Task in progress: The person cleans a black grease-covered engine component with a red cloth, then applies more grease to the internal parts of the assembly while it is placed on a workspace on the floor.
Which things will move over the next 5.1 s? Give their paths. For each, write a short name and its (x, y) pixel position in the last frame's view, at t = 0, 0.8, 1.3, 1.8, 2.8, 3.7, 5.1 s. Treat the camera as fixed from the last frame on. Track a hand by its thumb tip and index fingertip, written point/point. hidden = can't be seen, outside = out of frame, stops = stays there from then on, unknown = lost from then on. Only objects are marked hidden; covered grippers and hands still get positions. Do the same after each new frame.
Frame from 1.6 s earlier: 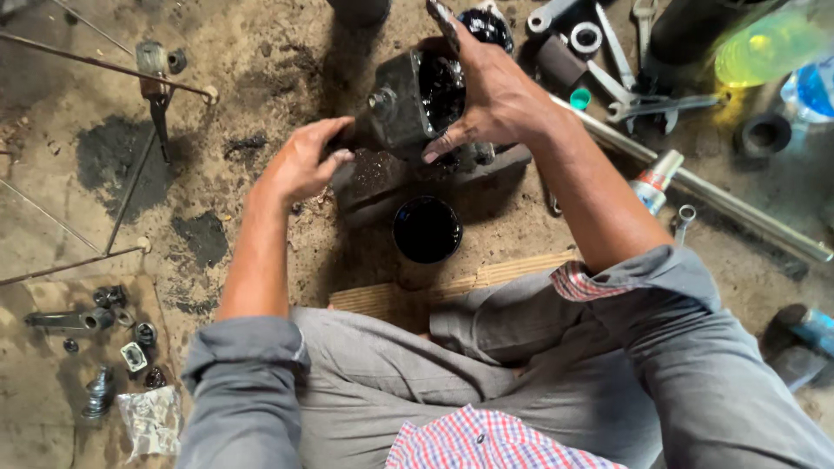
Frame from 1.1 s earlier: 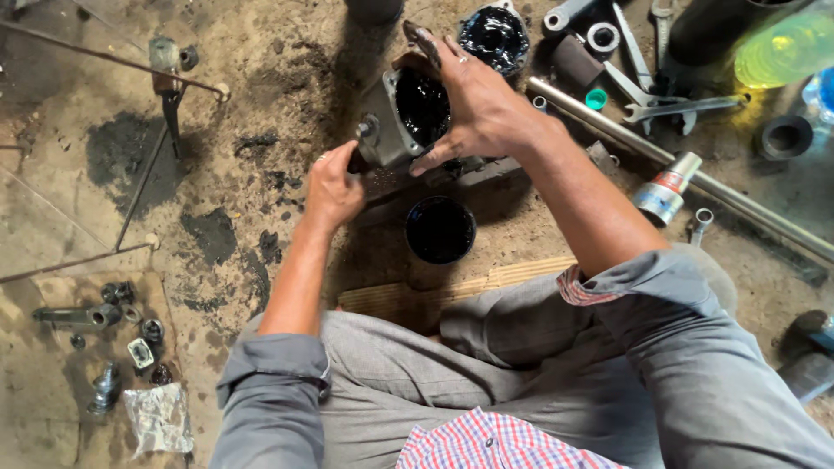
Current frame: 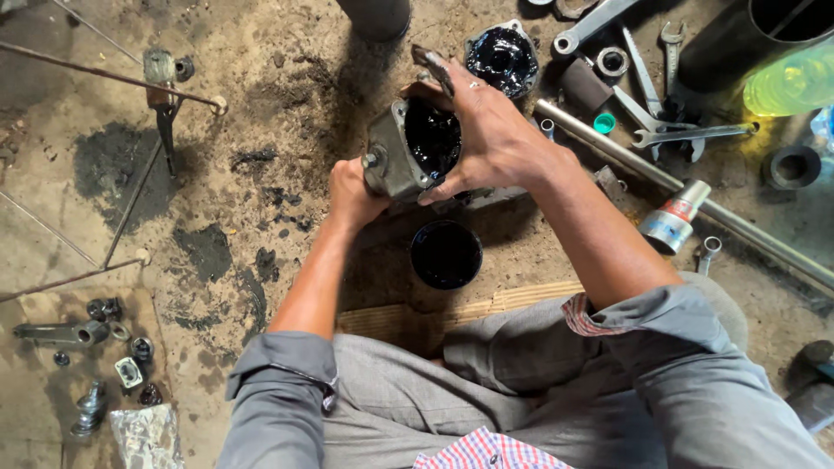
greasy metal gearbox housing: (413, 150) (416, 149) (414, 160) (416, 155) (430, 153) (424, 163) (439, 147)
left hand: (396, 185)/(386, 172) (351, 166)/(363, 148) (418, 86)/(425, 81) (425, 86)/(434, 86) (439, 91)/(450, 83) (403, 95)/(408, 100) (427, 68)/(445, 58)
right hand: (427, 207)/(427, 59) (438, 205)/(436, 59) (432, 214)/(424, 59) (427, 206)/(418, 60) (445, 190)/(439, 46) (446, 201)/(439, 60) (468, 188)/(465, 43)

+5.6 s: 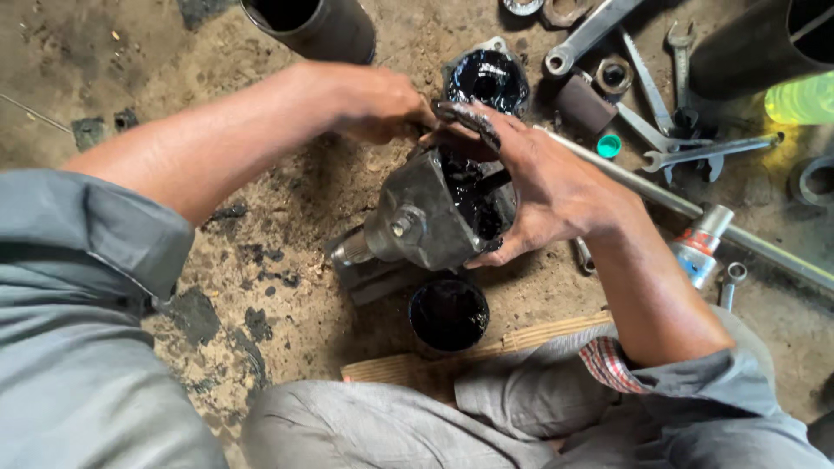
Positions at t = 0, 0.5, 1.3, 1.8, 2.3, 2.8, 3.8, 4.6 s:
greasy metal gearbox housing: (437, 211) (436, 218) (443, 205) (451, 208) (433, 215) (430, 229) (427, 217) (433, 230)
left hand: (393, 130)/(402, 137) (430, 130)/(410, 142) (438, 115)/(411, 133) (420, 130)/(444, 122) (413, 138)/(416, 137) (424, 158)/(431, 141) (424, 127)/(413, 126) (412, 138)/(402, 145)
right hand: (479, 271)/(440, 117) (474, 284)/(433, 122) (493, 262)/(458, 107) (493, 261)/(460, 104) (485, 267)/(455, 108) (465, 293)/(431, 128) (518, 248)/(482, 95) (516, 254)/(461, 123)

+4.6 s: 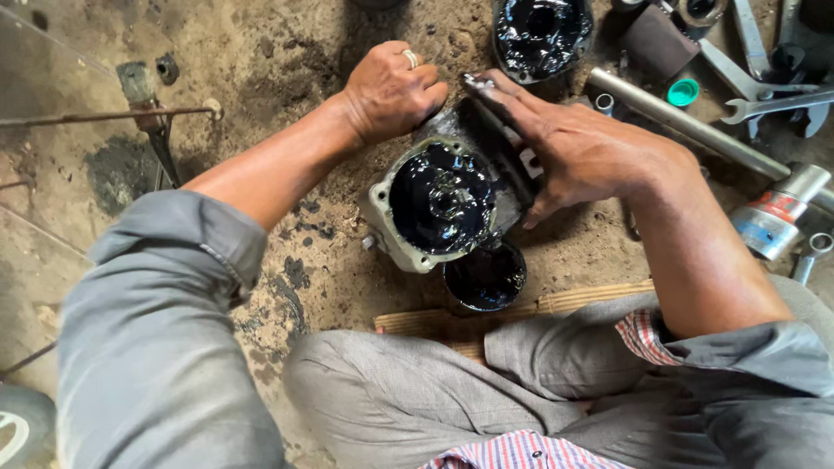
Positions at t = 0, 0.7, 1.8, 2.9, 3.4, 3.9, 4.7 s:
greasy metal gearbox housing: (446, 195) (446, 192) (438, 189) (454, 162) (445, 174) (439, 174) (450, 169)
left hand: (430, 91)/(419, 99) (433, 107)/(423, 107) (422, 98)/(417, 98) (407, 185)/(376, 164) (399, 202)/(366, 167) (389, 196)/(365, 166) (378, 175)/(367, 134)
right hand: (530, 228)/(478, 79) (525, 229)/(486, 75) (531, 222)/(487, 69) (488, 108)/(502, 88) (474, 111)/(493, 95) (475, 110)/(492, 88) (493, 105)/(510, 81)

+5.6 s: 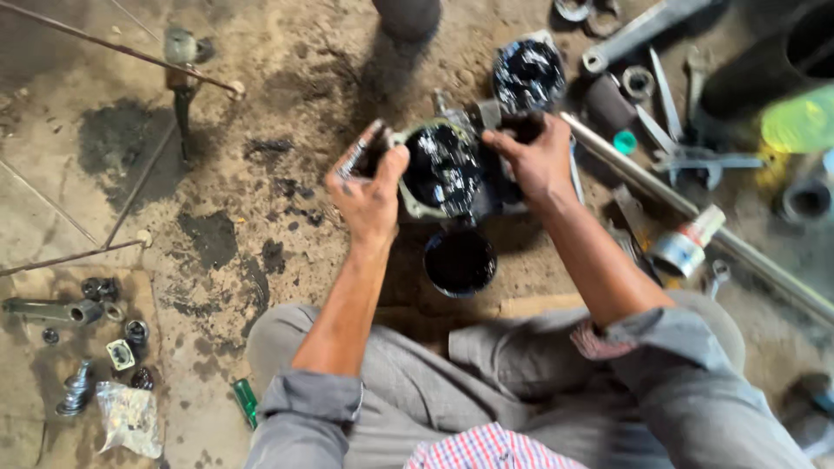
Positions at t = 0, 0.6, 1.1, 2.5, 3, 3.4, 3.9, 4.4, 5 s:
greasy metal gearbox housing: (446, 167) (433, 156) (446, 126) hidden hidden hidden (466, 71) (466, 71) (448, 123)
stained blue rag: hidden hidden hidden outside outside outside outside (240, 428) hidden
left hand: (396, 151)/(381, 126) (392, 136)/(381, 119) (384, 119)/(356, 98) outside outside/(425, 466) (467, 451)/(449, 428) (353, 408)/(336, 400) (267, 385)/(258, 394) (325, 125)/(313, 102)
right hand: (485, 135)/(501, 126) (493, 181)/(513, 101) (507, 229)/(530, 138) unknown

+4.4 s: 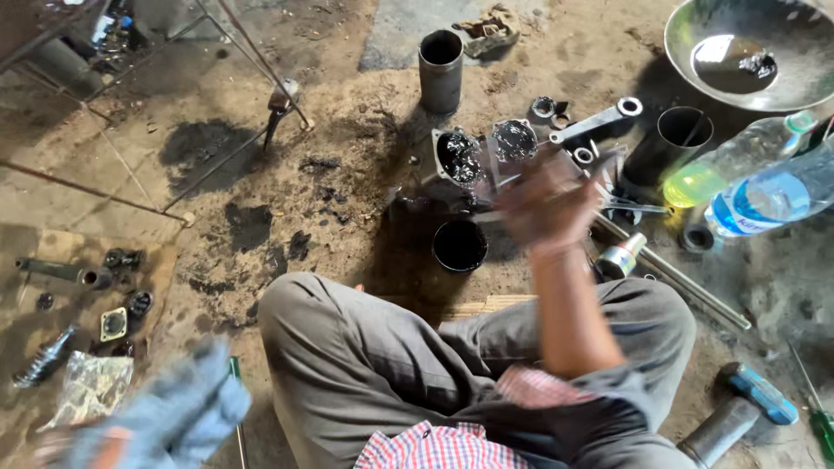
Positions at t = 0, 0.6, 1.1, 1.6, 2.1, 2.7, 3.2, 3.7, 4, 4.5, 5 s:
greasy metal gearbox housing: (459, 163) (435, 203) (422, 238) (427, 243) (432, 239) (424, 240) (421, 247) (414, 247) (413, 248) (411, 253) (424, 249)
left hand: (213, 380)/(197, 393) (365, 131)/(359, 124) (454, 158)/(467, 156) (470, 158)/(460, 156) (465, 152)/(460, 146) (464, 150)/(459, 156) (467, 163)/(441, 156) (453, 159)/(482, 161) (475, 166)/(477, 162) (457, 171)/(458, 170) (483, 163)/(479, 159)
right hand: (614, 151)/(532, 113) (504, 180)/(507, 177) (497, 186)/(511, 178) (431, 212)/(445, 185) (415, 190)/(409, 161) (425, 183)/(425, 148) (431, 180)/(433, 150) (441, 163)/(440, 153) (444, 164)/(444, 155) (453, 162)/(451, 152) (456, 165)/(455, 153)

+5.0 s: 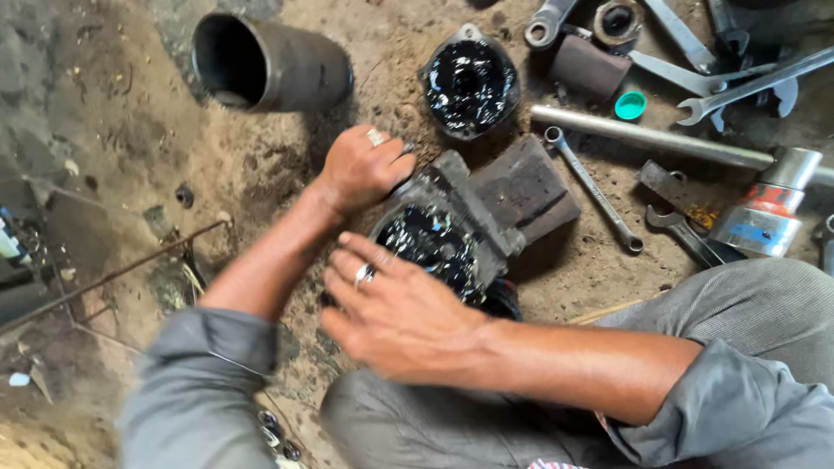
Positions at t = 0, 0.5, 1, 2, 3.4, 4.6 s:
greasy metal gearbox housing: (437, 241) (414, 270) (378, 303) (378, 257) (350, 267) (383, 246)
left hand: (405, 170)/(395, 169) (296, 270)/(336, 234) (336, 277)/(324, 215) (329, 292)/(312, 272) (303, 284)/(300, 260) (347, 244)/(337, 222)
right hand: (354, 333)/(341, 301) (368, 302)/(326, 228) (325, 314)/(268, 199) (428, 204)/(438, 215) (385, 225)/(402, 218) (361, 267)/(413, 198)

